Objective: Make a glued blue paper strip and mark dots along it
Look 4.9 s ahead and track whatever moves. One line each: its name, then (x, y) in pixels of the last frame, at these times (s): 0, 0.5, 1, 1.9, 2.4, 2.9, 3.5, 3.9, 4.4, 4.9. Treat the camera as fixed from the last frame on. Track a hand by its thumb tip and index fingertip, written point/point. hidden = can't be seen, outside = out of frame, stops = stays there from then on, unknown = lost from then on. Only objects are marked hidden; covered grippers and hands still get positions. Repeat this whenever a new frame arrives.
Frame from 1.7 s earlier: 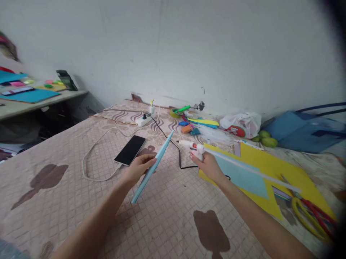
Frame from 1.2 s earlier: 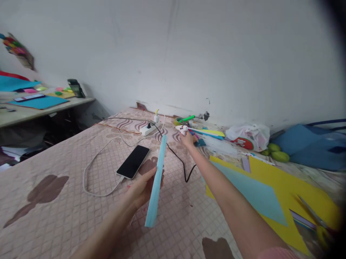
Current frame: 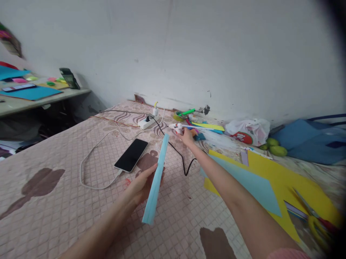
folded light blue paper strip: (158, 173) (160, 174) (170, 182) (173, 193) (171, 198) (169, 242) (192, 229) (191, 222) stops
left hand: (159, 165)/(163, 167) (160, 167)/(164, 168) (170, 176)/(173, 177) (177, 191)/(180, 183) (177, 200)/(181, 188) (171, 258)/(175, 249) (185, 225)/(191, 214) outside/(191, 252) (188, 257)/(186, 249) outside
right hand: (178, 133)/(181, 130) (182, 136)/(182, 132) (184, 194)/(178, 175) (180, 206)/(173, 187) (181, 197)/(176, 179) (223, 225)/(212, 209) outside/(237, 247) outside/(203, 256) (208, 248)/(194, 241) (234, 238)/(219, 221)

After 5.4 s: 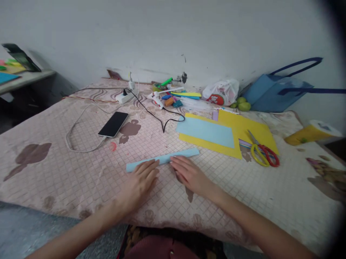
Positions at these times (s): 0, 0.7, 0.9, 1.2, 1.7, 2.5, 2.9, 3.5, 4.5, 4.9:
folded light blue paper strip: (163, 159) (163, 159) (165, 158) (166, 159) (183, 137) (185, 148) (186, 164) (188, 171) (189, 167) (193, 166)
left hand: (155, 178)/(160, 173) (120, 178)/(119, 158) (146, 166)/(148, 153) (172, 163)/(171, 155) (191, 143)/(190, 137) (189, 150)/(189, 152) (202, 157)/(197, 164) (199, 152)/(207, 162) (199, 149)/(205, 161) (198, 147)/(203, 158)
right hand: (179, 173)/(169, 165) (212, 156)/(207, 150) (200, 152)/(194, 148) (202, 148)/(197, 144) (229, 140)/(216, 133) (236, 143)/(216, 135) (202, 150)/(202, 154) (215, 142)/(207, 147) (206, 146)/(200, 145) (210, 144)/(203, 143)

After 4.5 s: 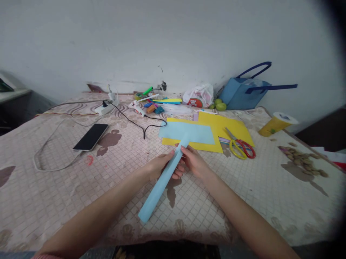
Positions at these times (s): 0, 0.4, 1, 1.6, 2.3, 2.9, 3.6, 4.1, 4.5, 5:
folded light blue paper strip: (169, 171) (173, 169) (204, 172) (209, 169) (173, 166) (172, 162) (190, 164) (188, 164) (176, 165) (172, 161)
left hand: (176, 152)/(184, 163) (175, 150)/(181, 160) (153, 138)/(152, 134) (150, 138)/(152, 134) (178, 157)/(182, 161) (174, 152)/(177, 155) (172, 157)/(171, 151) (167, 149)/(164, 146) (175, 155)/(174, 154) (176, 156)/(180, 157)
right hand: (182, 147)/(177, 147) (186, 145)/(180, 145) (198, 139)/(193, 141) (205, 137)/(201, 137) (183, 133)/(176, 137) (178, 142)/(173, 142) (183, 140)/(179, 142) (182, 141)/(178, 143) (183, 141)/(177, 142) (179, 141)/(172, 143)

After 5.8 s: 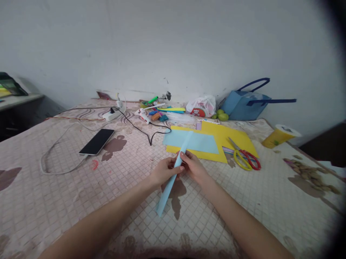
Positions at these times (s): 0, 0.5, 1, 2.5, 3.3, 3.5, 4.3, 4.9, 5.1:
folded light blue paper strip: (176, 168) (177, 168) (178, 173) (181, 157) (181, 157) (184, 156) (186, 142) (178, 133) (181, 137)
left hand: (186, 168)/(181, 165) (185, 167)/(183, 166) (188, 173)/(184, 173) (180, 167)/(178, 171) (180, 164)/(179, 168) (179, 168)/(179, 171) (174, 158)/(175, 161) (169, 151)/(172, 153) (171, 154)/(175, 157)
right hand: (181, 153)/(179, 155) (189, 146)/(185, 148) (198, 140)/(194, 143) (190, 146)/(188, 148) (184, 152)/(183, 153) (188, 149)/(187, 150) (192, 149)/(185, 146) (202, 142)/(201, 147) (215, 135)/(207, 142)

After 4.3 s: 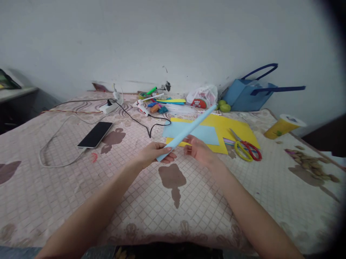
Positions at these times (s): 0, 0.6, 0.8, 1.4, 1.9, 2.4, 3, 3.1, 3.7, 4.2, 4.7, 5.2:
folded light blue paper strip: (186, 133) (177, 124) (181, 129) (196, 137) (189, 144) (181, 151) (180, 156) (180, 156) (181, 160) (177, 162) (185, 150) (189, 143)
left hand: (173, 150)/(174, 153) (168, 142)/(171, 145) (171, 145)/(175, 149) (179, 159)/(180, 161) (181, 158)/(179, 161) (181, 156)/(179, 162) (181, 159)/(179, 166) (181, 159)/(179, 166) (185, 164)/(183, 165) (200, 147)/(197, 152) (173, 162)/(170, 167) (163, 151)/(158, 161)
right hand: (191, 140)/(184, 137) (202, 133)/(202, 138) (216, 126)/(207, 133) (190, 140)/(188, 140) (182, 145)/(180, 146) (184, 144)/(180, 146) (201, 132)/(198, 136) (203, 130)/(198, 134) (205, 130)/(202, 134) (198, 134)/(195, 137) (208, 131)/(208, 134) (213, 128)/(210, 131)

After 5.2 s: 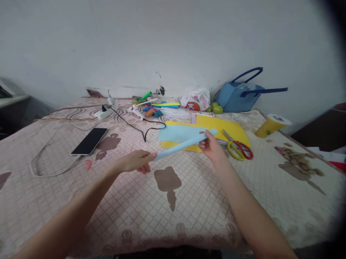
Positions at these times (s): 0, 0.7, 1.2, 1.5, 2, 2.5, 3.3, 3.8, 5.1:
folded light blue paper strip: (183, 145) (170, 159) (164, 154) (169, 165) (166, 167) (134, 158) (114, 156) (115, 159) (116, 161)
white hot glue gun: (135, 110) (135, 110) (135, 110) (135, 110) (135, 110) (135, 110) (130, 109) (149, 126) (145, 138)
left hand: (157, 155)/(153, 164) (179, 156)/(177, 159) (172, 155)/(169, 152) (175, 149)/(177, 156) (175, 152)/(178, 156) (139, 141)/(142, 143) (118, 135)/(121, 139) (124, 139)/(125, 143) (128, 143)/(129, 147)
right hand: (205, 130)/(203, 133) (183, 143)/(181, 145) (195, 134)/(191, 134) (194, 136)/(191, 133) (184, 142)/(180, 140) (172, 134)/(172, 141) (133, 114)/(137, 115) (152, 135)/(154, 139) (149, 146)/(148, 140)

